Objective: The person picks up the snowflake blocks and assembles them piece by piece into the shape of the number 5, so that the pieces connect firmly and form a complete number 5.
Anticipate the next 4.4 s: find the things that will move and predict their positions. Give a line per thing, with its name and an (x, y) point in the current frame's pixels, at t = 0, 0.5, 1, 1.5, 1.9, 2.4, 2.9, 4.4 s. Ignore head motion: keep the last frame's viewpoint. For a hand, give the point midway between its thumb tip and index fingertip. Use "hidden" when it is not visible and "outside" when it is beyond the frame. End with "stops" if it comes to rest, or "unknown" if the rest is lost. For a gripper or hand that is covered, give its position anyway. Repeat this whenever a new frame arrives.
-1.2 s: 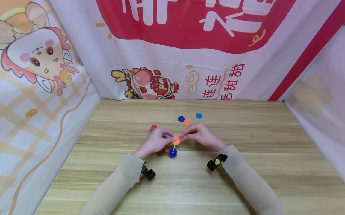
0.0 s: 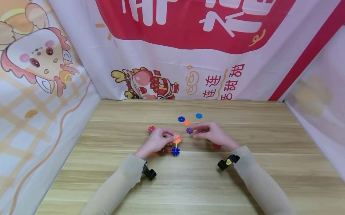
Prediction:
red snowflake block: (217, 146) (217, 146) (216, 145) (214, 142) (208, 137) (197, 131) (189, 129) (185, 131)
right hand: (190, 132) (213, 140) (213, 144) (211, 141) (204, 136) (194, 130) (186, 127) (182, 129)

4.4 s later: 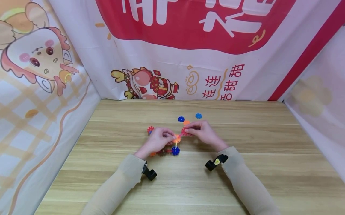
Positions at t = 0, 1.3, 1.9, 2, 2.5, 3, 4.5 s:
multicolored snowflake block chain: (169, 149) (171, 149) (173, 150) (175, 151) (179, 156) stops
right hand: (182, 129) (184, 127) (183, 126) (182, 126) (180, 128) (182, 126) (207, 137)

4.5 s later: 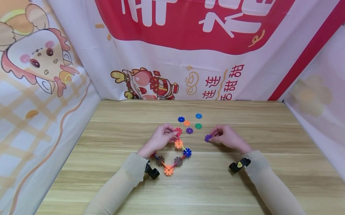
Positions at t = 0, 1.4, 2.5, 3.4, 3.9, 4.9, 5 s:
purple snowflake block: (208, 138) (184, 129) stops
right hand: (207, 137) (183, 127) (181, 130) (181, 130) (179, 132) stops

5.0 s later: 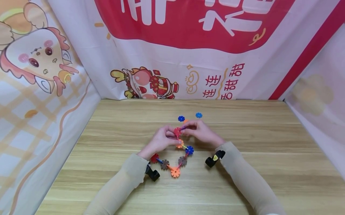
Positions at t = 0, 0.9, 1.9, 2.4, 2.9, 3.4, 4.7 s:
purple snowflake block: (189, 130) (189, 130) (189, 130) (189, 130) (189, 129) (189, 123) (187, 124)
right hand: (178, 130) (178, 130) (181, 128) (187, 128) (187, 128) (187, 122) (185, 122)

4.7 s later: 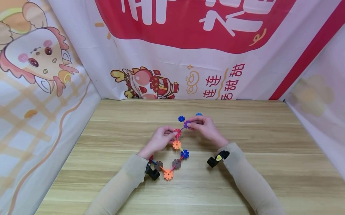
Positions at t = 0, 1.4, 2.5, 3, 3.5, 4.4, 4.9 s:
left hand: (175, 133) (175, 133) (177, 133) (176, 132) (180, 130) stops

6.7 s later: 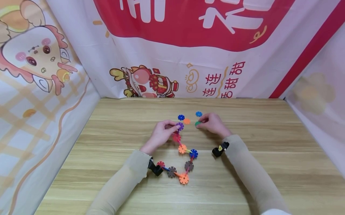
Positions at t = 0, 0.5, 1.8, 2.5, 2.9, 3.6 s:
green snowflake block: (198, 124) (189, 123) (186, 125) stops
right hand: (195, 124) (187, 122) (184, 125) stops

